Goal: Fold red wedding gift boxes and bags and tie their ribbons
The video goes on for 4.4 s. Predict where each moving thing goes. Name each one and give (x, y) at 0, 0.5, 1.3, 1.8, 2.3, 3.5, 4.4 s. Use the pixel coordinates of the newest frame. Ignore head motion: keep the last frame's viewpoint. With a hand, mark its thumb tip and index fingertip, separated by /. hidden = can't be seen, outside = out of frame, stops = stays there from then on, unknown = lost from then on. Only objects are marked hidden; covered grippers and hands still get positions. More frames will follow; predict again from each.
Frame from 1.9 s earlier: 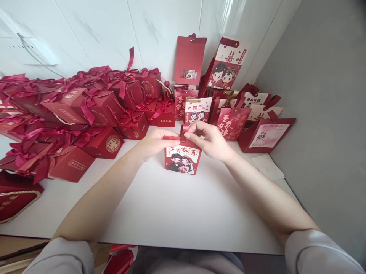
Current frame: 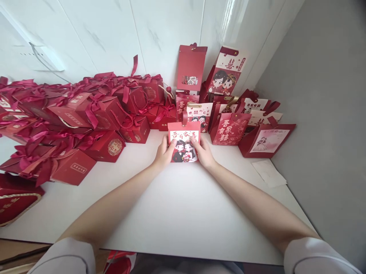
left hand: (176, 137)/(175, 134) (170, 140)/(175, 139) (166, 144)/(177, 139) (160, 137)/(179, 141) (161, 138)/(177, 140) (171, 141)/(174, 139) (163, 138)/(174, 137)
right hand: (192, 136)/(190, 135) (194, 137)/(189, 133) (198, 136)/(192, 128) (193, 140)/(190, 130) (193, 142)/(192, 128) (191, 143)/(188, 135) (190, 145)/(187, 136)

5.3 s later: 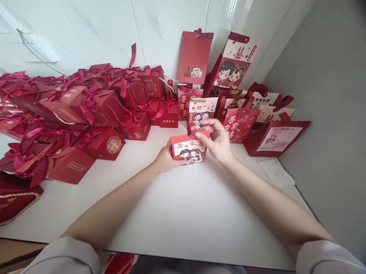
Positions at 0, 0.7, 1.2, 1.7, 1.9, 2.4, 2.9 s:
red gift box with cartoon bride and groom: (189, 148) (199, 154) (198, 151) (201, 149) (202, 146) (183, 138) (164, 102)
left hand: (191, 162)/(185, 142) (196, 166)/(190, 143) (196, 162)/(188, 146) (193, 162)/(183, 136) (173, 147)/(187, 141) (160, 135)/(176, 131) (140, 97)/(164, 106)
right hand: (197, 134)/(200, 125) (213, 137)/(210, 123) (214, 152)/(208, 153) (214, 139)/(212, 141) (217, 123)/(216, 127) (207, 139)/(205, 140) (199, 158)/(195, 149)

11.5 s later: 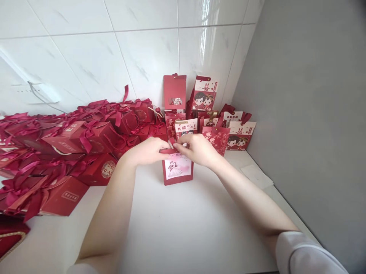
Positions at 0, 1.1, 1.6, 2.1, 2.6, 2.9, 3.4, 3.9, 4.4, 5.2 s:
red gift box with pink picture panel: (178, 167) (182, 150) (179, 145) (170, 149) (172, 148) (172, 149) (178, 152) (177, 151) (179, 149) (179, 149)
left hand: (174, 156)/(164, 160) (177, 146)/(178, 139) (172, 148)/(173, 143) (165, 157)/(167, 149) (162, 153)/(167, 149) (161, 152)/(167, 150) (175, 165)/(179, 157) (178, 167)/(182, 158) (172, 160)/(178, 155) (172, 159)/(177, 157)
right hand: (176, 146)/(176, 149) (190, 133)/(191, 134) (189, 131)/(195, 131) (182, 154)/(178, 147) (183, 154)/(178, 148) (183, 155)/(178, 149) (189, 149)/(182, 149) (191, 150)/(184, 151) (194, 151)/(190, 153) (194, 151)/(192, 154)

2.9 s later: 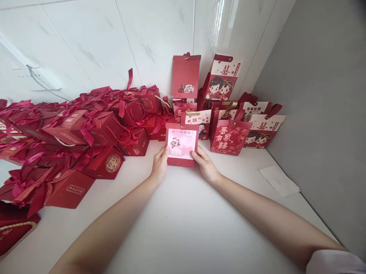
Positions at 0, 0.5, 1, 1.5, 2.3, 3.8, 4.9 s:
red gift box with pink picture panel: (182, 145) (189, 148) (189, 148) (191, 145) (190, 145) (183, 147) (180, 154)
left hand: (168, 147)/(174, 144) (184, 163)/(189, 153) (188, 165)/(191, 154) (181, 156)/(187, 150) (181, 156)/(186, 152) (167, 148)/(174, 148) unknown
right hand: (193, 152)/(188, 143) (200, 145)/(192, 144) (203, 145)/(194, 146) (207, 147)/(201, 148) (206, 147)/(204, 150) (191, 154)/(186, 157) (181, 179)/(188, 148)

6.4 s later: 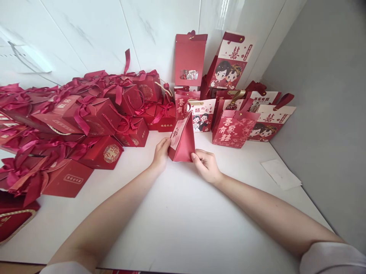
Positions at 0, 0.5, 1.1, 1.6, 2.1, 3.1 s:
left hand: (172, 138)/(173, 144) (173, 138)/(172, 144) (173, 138)/(173, 144) (178, 148)/(181, 133) (172, 144)/(180, 134) (168, 139)/(179, 137)
right hand: (192, 154)/(201, 164) (191, 155)/(201, 165) (191, 155)/(201, 166) (192, 155)/(202, 164) (188, 153)/(191, 135) (194, 146)/(195, 131)

